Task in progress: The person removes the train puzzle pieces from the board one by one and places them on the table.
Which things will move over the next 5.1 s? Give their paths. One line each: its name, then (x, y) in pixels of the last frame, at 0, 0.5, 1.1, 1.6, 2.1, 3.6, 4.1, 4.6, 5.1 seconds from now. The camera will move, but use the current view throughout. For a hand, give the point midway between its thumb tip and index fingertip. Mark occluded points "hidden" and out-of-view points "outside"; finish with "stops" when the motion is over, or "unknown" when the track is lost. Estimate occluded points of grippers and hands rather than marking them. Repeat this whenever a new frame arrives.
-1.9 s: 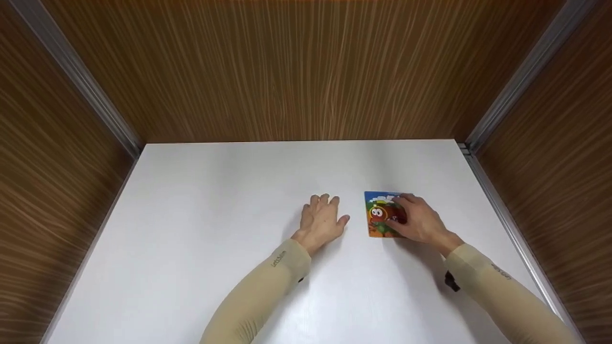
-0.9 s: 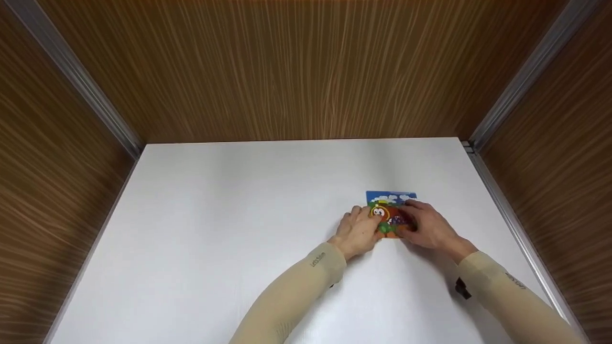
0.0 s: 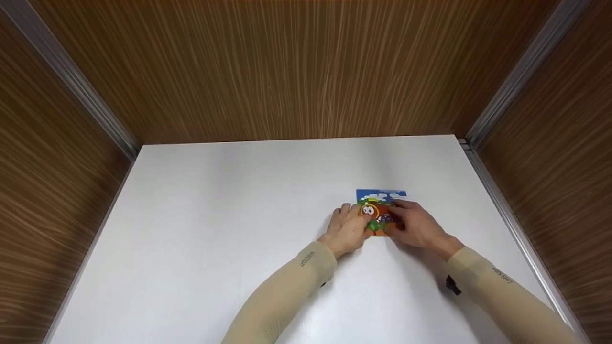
train puzzle board: (382, 212) (366, 212) (343, 213) (320, 217) (302, 220) stops
puzzle piece with sky and yellow chimney: (370, 200) (354, 198) (331, 201) (307, 204) (289, 208) stops
puzzle piece with clouds and green strip: (382, 199) (365, 198) (342, 200) (319, 203) (301, 206) hidden hidden hidden hidden
puzzle piece with cloud and red wagon: (395, 199) (378, 198) (356, 200) (332, 202) (315, 206) hidden hidden hidden hidden
puzzle piece with train face: (369, 211) (352, 210) (330, 213) (306, 216) (287, 220) stops
left hand: (376, 224) (358, 222) (336, 226) (313, 230) (293, 234) (327, 246) stops
right hand: (393, 215) (378, 216) (358, 217) (339, 221) (323, 221) (295, 204) stops

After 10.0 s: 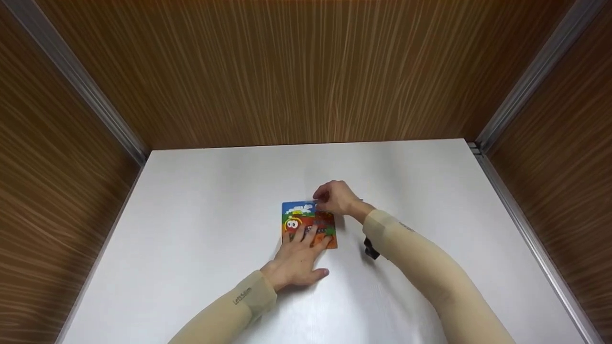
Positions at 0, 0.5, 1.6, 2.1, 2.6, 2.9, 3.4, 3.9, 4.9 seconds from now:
puzzle piece with clouds and green strip: (308, 209) (308, 209) (307, 209) (306, 208) (310, 201) (320, 198) (340, 198) (358, 196) (376, 203)
right hand: (319, 201) (312, 206) (312, 207) (314, 202) (320, 196) (331, 193) (348, 192) (367, 190) (385, 196)

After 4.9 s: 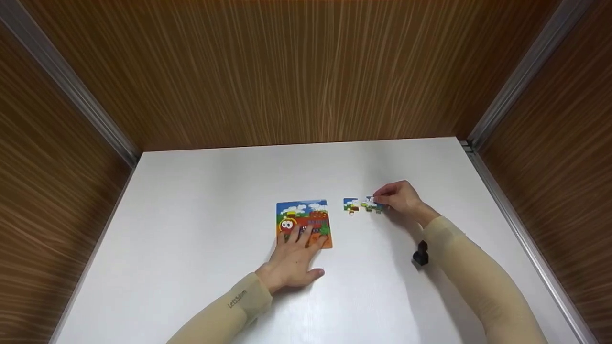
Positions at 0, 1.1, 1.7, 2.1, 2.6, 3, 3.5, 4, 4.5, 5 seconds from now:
right hand: (379, 196) (378, 197) (375, 194) (364, 194) (350, 200) (337, 205) (324, 207) (324, 207) (324, 205) (324, 201)

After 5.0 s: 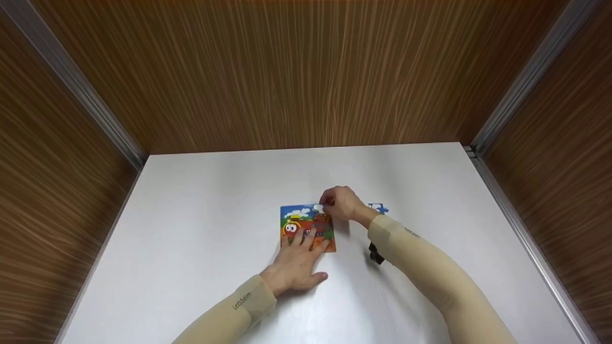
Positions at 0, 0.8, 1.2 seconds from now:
puzzle piece with cloud and red wagon: (320, 213) (330, 209) (338, 207)
right hand: (328, 205) (338, 200) (347, 199)

